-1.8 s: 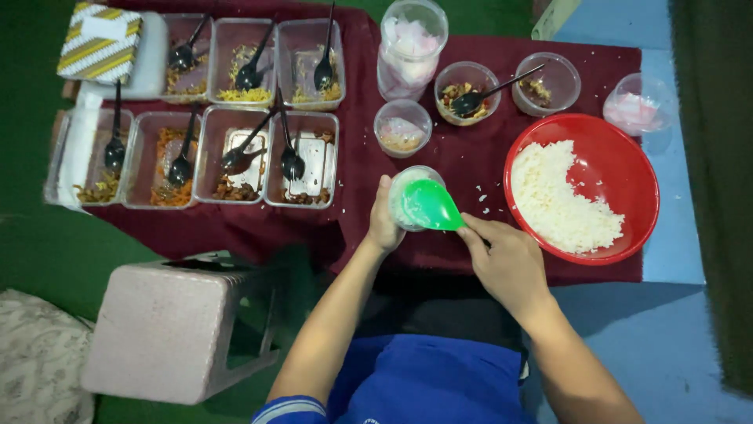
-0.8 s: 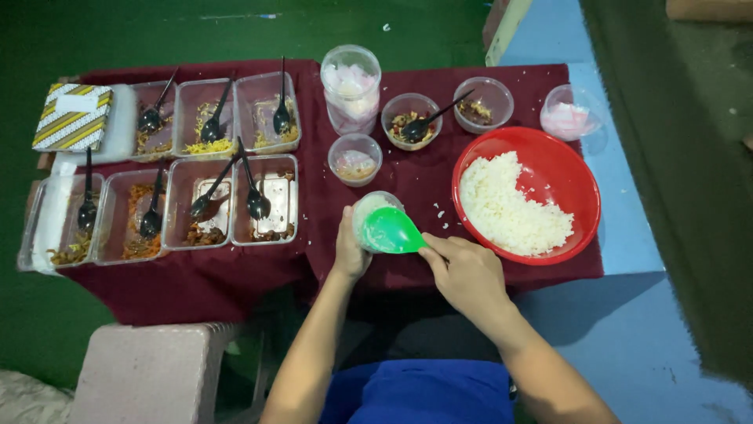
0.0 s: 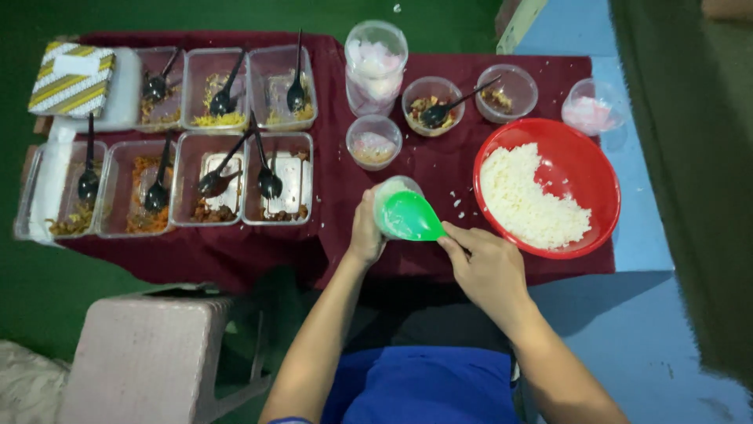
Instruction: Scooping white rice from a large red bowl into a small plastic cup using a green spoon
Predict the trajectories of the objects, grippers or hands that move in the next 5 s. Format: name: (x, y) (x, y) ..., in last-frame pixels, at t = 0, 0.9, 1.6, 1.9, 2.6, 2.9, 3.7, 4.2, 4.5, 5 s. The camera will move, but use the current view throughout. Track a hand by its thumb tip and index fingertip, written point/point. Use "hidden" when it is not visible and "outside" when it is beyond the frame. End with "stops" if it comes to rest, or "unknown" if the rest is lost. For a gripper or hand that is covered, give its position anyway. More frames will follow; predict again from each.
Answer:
green plastic rice spoon: (420, 221) (425, 223) (424, 223) (419, 224) (417, 225) (420, 219) (426, 215) (420, 216) (432, 212) (424, 213)

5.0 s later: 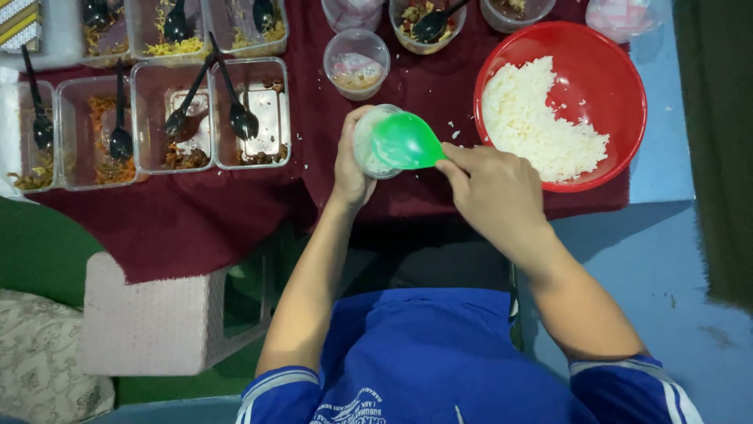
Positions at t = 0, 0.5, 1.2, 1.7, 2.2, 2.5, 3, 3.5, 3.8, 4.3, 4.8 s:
green plastic rice spoon: (416, 144) (414, 143) (403, 149) (403, 150) (398, 149) (398, 149) (396, 150) (397, 151) (398, 150) (401, 134) (426, 122)
left hand: (346, 124)/(373, 111) (348, 129)/(373, 108) (341, 125)/(371, 113) (335, 125)/(374, 115) (339, 123)/(371, 114) (339, 123)/(375, 116) (339, 121)/(374, 117) (339, 120)/(375, 127) (340, 122)/(376, 130) (336, 120)/(371, 117) (336, 118)/(377, 114)
right hand: (445, 163)/(438, 149) (439, 159)/(431, 147) (430, 163)/(424, 150) (430, 165)/(424, 151) (427, 165)/(422, 154) (425, 166)/(422, 155) (423, 165)/(417, 155) (425, 165)/(421, 154) (426, 165)/(422, 154) (432, 162)/(431, 140) (455, 157)/(459, 132)

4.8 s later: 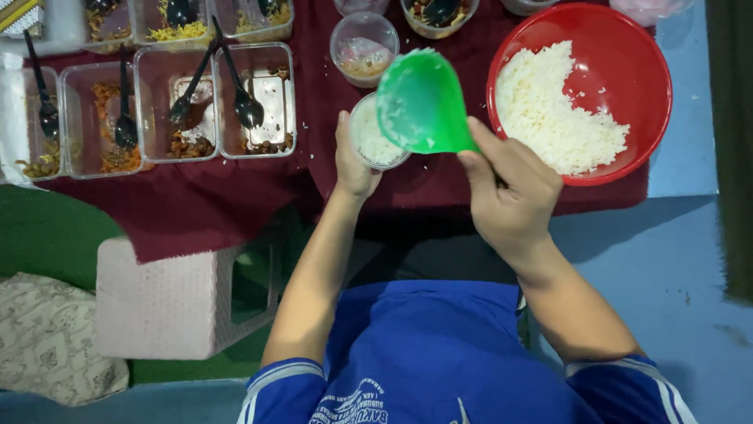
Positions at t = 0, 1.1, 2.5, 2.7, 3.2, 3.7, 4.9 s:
green plastic rice spoon: (433, 113) (446, 107) (396, 149) (414, 143) (402, 135) (405, 142) (405, 129)
left hand: (341, 107)/(382, 103) (343, 111)/(386, 117) (336, 108)/(380, 124) (342, 108)/(389, 114) (349, 110)/(393, 120) (345, 105)/(390, 119) (333, 101)/(385, 112)
right hand: (464, 150)/(468, 123) (473, 145)/(483, 125) (425, 164)/(422, 149) (441, 161)/(445, 145) (429, 148)/(430, 138) (435, 159)/(435, 145) (434, 144)/(435, 137)

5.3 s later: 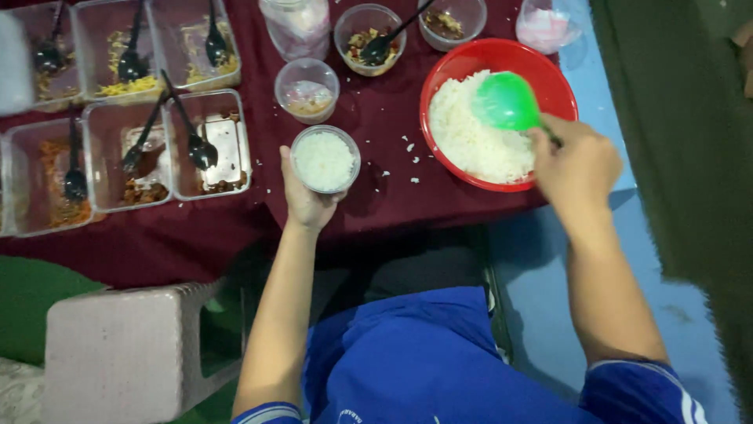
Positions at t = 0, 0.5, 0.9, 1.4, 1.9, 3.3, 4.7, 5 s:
green plastic rice spoon: (516, 108) (474, 136) (513, 79) (561, 123) (493, 132) (529, 120) (490, 105) (526, 118)
left hand: (280, 151)/(328, 139) (275, 138)/(329, 152) (280, 134)/(332, 150) (291, 151)/(341, 142) (286, 135)/(338, 150) (291, 149)/(340, 142) (289, 138)/(343, 156) (289, 140)/(345, 153)
right hand: (537, 134)/(540, 117) (496, 166)/(490, 164) (535, 94)/(534, 103) (595, 149)/(581, 152) (515, 165)/(510, 149) (551, 147)/(547, 158) (507, 135)/(504, 124) (542, 146)/(546, 125)

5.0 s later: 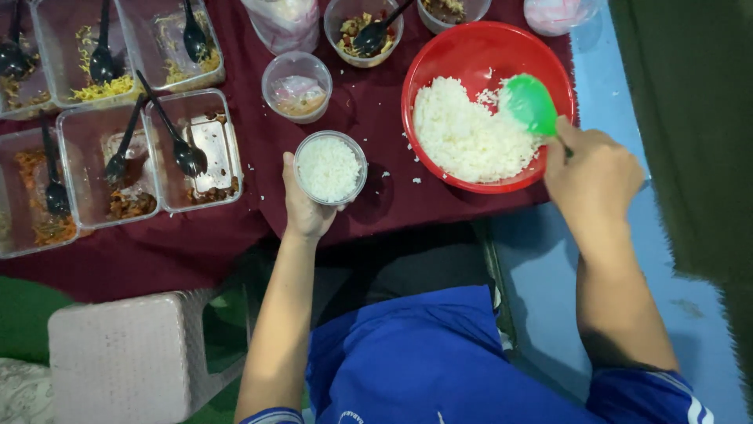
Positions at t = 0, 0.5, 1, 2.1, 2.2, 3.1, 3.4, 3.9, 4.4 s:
green plastic rice spoon: (538, 113) (488, 132) (500, 121) (361, 159) (362, 158) (355, 178) (353, 184) (349, 186) (350, 192)
left hand: (281, 150)/(342, 162) (280, 149)/(339, 160) (286, 157)/(337, 145) (280, 154)/(335, 160) (282, 156)/(335, 161) (286, 150)/(338, 165) (285, 154)/(331, 173) (285, 150)/(327, 163) (264, 154)/(323, 179)
right hand: (555, 143)/(560, 121) (513, 154)/(509, 144) (537, 144)/(530, 166) (395, 183)/(388, 165) (396, 182)/(389, 163) (388, 192)/(377, 181) (391, 195)/(380, 186) (383, 197)/(372, 188) (382, 207)/(376, 195)

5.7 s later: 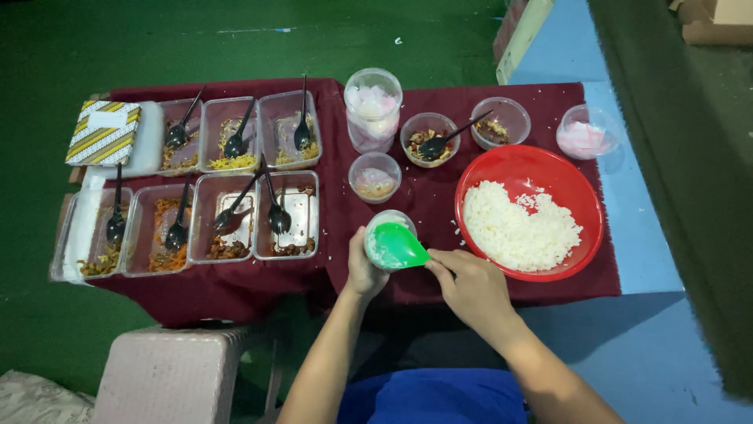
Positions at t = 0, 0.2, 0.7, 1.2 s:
left hand: (362, 222)/(385, 236) (359, 219)/(391, 224) (356, 222)/(398, 224) (360, 221)/(387, 235)

